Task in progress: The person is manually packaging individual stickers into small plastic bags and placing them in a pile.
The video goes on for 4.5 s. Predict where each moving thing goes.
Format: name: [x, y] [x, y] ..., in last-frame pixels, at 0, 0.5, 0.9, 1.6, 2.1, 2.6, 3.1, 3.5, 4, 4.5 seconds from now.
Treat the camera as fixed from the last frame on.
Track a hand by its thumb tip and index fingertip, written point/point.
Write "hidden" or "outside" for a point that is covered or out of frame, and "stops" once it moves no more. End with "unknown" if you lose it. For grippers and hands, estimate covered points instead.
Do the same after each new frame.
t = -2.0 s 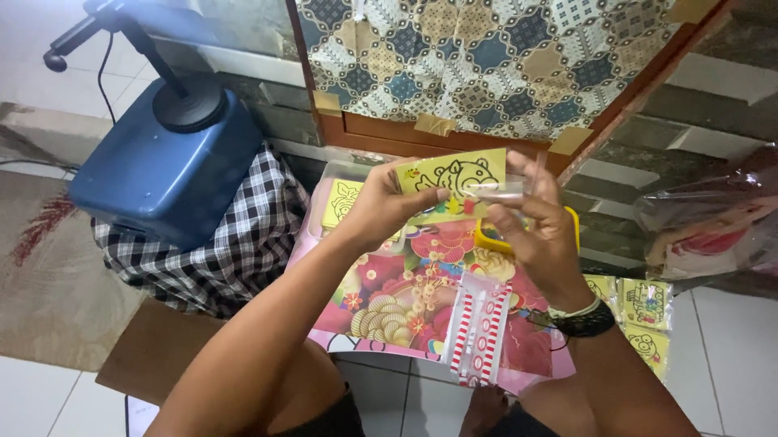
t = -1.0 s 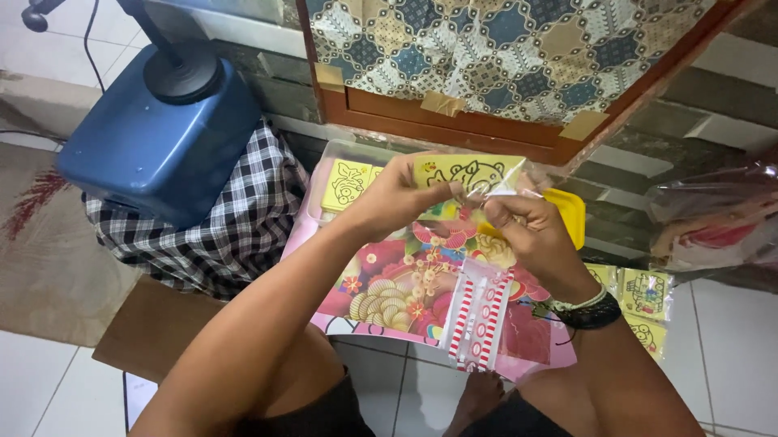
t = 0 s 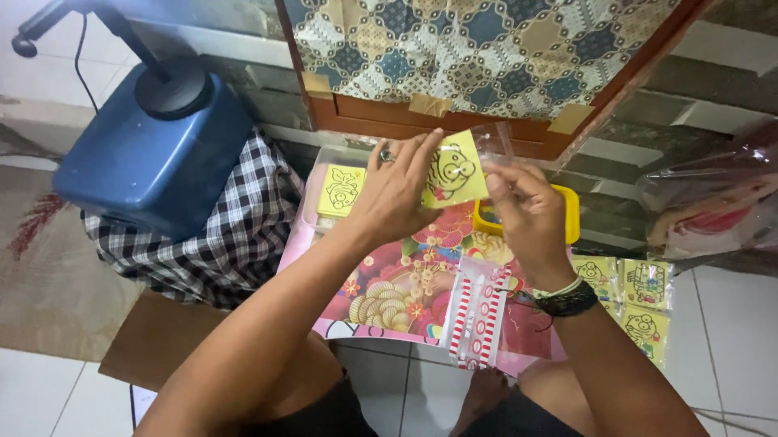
clear bag with yellow fish sticker and color strip: [452, 170] [450, 167] [424, 160] [333, 147] [336, 144] [352, 146] [358, 146] [410, 151] [459, 167] [478, 160]
small wooden stick: hidden hidden hidden hidden hidden hidden [459, 141] [486, 149] [506, 172] hidden
left hand: [438, 212]/[442, 128] [435, 211]/[441, 125] [407, 203]/[411, 119] [331, 194]/[309, 108] [335, 193]/[312, 106] [349, 190]/[330, 104] [350, 189]/[334, 105] [403, 191]/[395, 109] [438, 206]/[460, 124] [470, 204]/[443, 95]
right hand: [488, 180]/[482, 168] [485, 180]/[484, 163] [467, 174]/[469, 154] [439, 169]/[447, 165] [438, 170]/[446, 164] [437, 165]/[449, 162] [461, 139]/[458, 136] [507, 147]/[511, 137] [492, 176]/[500, 162] [484, 174]/[490, 165]

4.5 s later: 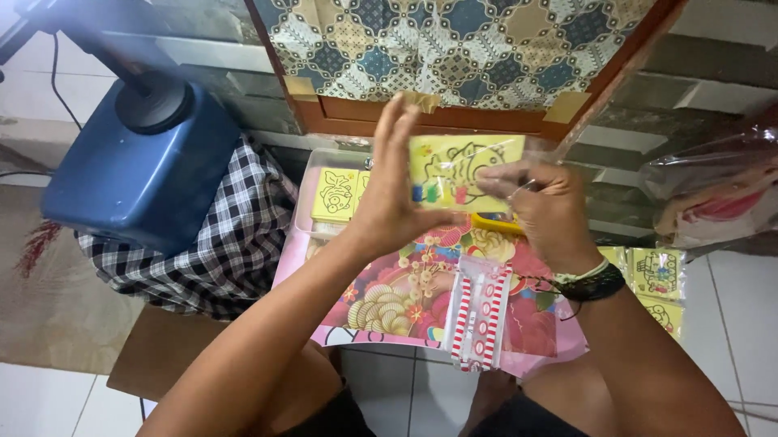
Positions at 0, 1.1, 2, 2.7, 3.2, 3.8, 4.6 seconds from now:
clear bag with yellow fish sticker and color strip: [467, 172] [455, 156] [435, 144] [445, 213] [445, 211] [446, 215] [436, 205]
left hand: [462, 217]/[425, 110] [426, 160]/[424, 160] [421, 167]/[408, 154] [439, 177]/[438, 183] [432, 170]/[432, 179] [442, 199]/[457, 177] [426, 201]/[436, 172]
right hand: [474, 186]/[480, 176] [523, 156]/[520, 146] [529, 152]/[551, 127] [480, 181]/[477, 181] [491, 176]/[480, 178] [492, 175]/[484, 177] [464, 196]/[469, 176]

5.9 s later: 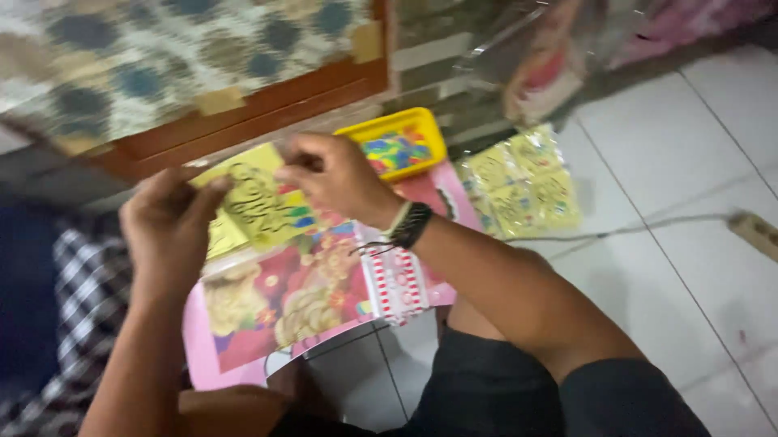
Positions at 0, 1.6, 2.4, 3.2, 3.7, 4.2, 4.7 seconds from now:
clear bag with yellow fish sticker and color strip: [259, 198] [521, 158] [486, 158] stops
small clear plastic bag: hidden hidden hidden [343, 221] [228, 195] [227, 196] [206, 172]
right hand: [285, 176]/[295, 174] [532, 163]/[547, 150] [351, 205]/[344, 208] [343, 215]/[342, 216] [250, 183]/[258, 191] [229, 170]/[228, 174] [215, 184]/[196, 132]

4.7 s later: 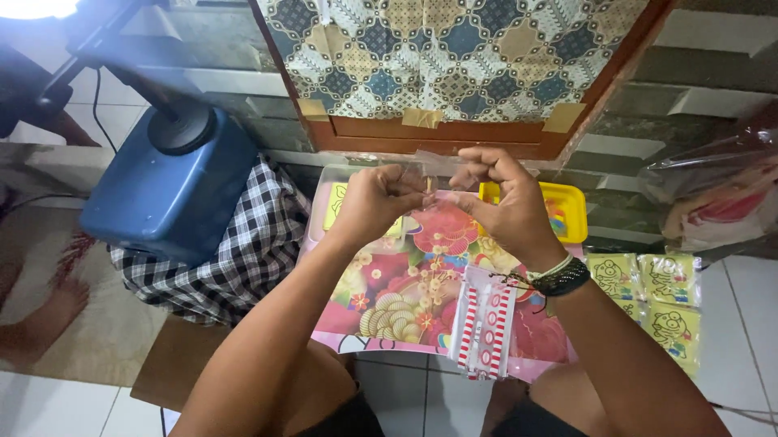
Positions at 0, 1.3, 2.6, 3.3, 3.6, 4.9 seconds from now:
small clear plastic bag: [440, 185] [438, 199] [436, 207] [400, 203] [313, 207] [297, 195]
left hand: [425, 205]/[422, 192] [425, 209]/[428, 173] [428, 224]/[451, 187] [371, 214]/[376, 206] [310, 224]/[313, 219] [291, 212]/[292, 212]
right hand: [451, 198]/[462, 154] [446, 212]/[440, 195] [450, 216]/[448, 205] [443, 207]/[434, 193] [390, 227]/[384, 221] [380, 189]/[377, 187]

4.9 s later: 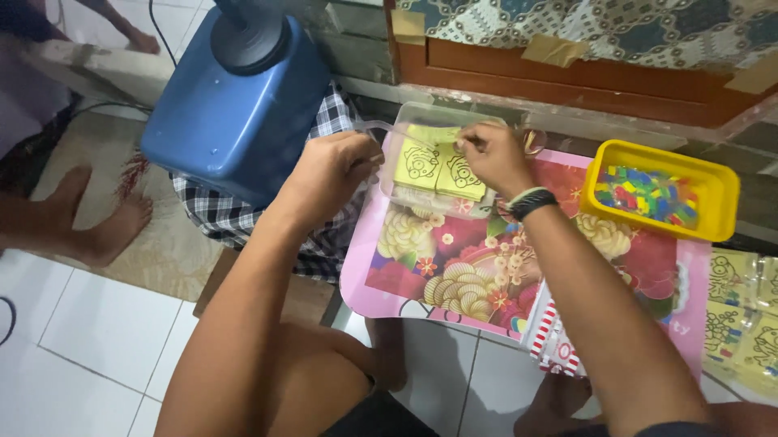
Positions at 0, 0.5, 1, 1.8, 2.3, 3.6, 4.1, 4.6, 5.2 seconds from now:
small clear plastic bag: [382, 146] [502, 155] [553, 187] [560, 214] [570, 199] [567, 190] [604, 148] [586, 137] [556, 125]
yellow fish sticker card: [462, 168] [644, 103] [664, 174] [596, 215] [569, 199] [556, 195] [588, 150] [569, 137] [543, 125]
left hand: [372, 165]/[374, 167] [480, 172]/[485, 166] [540, 195]/[549, 193] [545, 217]/[578, 175] [566, 192]/[577, 135] [565, 191]/[565, 159] [564, 157]/[551, 118] [554, 148]/[555, 128] [514, 136]/[522, 99]
right hand: [464, 145]/[461, 141] [700, 129]/[712, 114] [727, 174]/[732, 165] [632, 195]/[625, 191] [616, 187]/[620, 174] [603, 197]/[615, 174] [661, 158]/[662, 155] [644, 163]/[648, 171] [687, 136]/[681, 142]

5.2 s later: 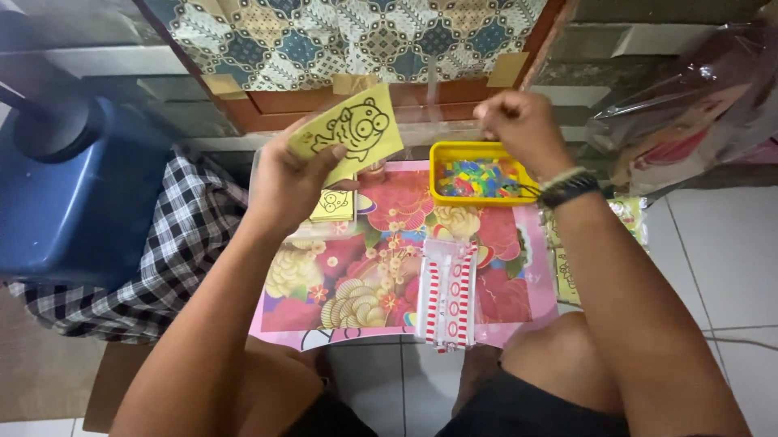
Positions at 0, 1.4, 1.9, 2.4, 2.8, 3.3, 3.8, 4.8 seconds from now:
small clear plastic bag: [362, 130] [360, 130] [371, 136] [369, 132] [369, 142] [368, 136] [384, 155] [383, 153]
yellow fish sticker card: [349, 134] [347, 135] [359, 139] [357, 136] [360, 145] [355, 139] [374, 157] [376, 153]
strip of multicolored packets: hidden [499, 99] [475, 163] [477, 108] [456, 128] [460, 118] [434, 149] [389, 156]
left hand: [329, 148]/[326, 115] [340, 152]/[339, 127] [350, 162]/[348, 134] [347, 164]/[344, 139] [358, 163]/[356, 139] [361, 160]/[358, 136] [365, 174]/[369, 161] [378, 178]/[378, 159]
right hand: [484, 113]/[482, 119] [508, 104]/[518, 95] [447, 165]/[449, 155] [489, 111]/[495, 107] [465, 123]/[469, 114] [476, 116]/[481, 112] [447, 144]/[454, 132] [414, 157]/[416, 153]

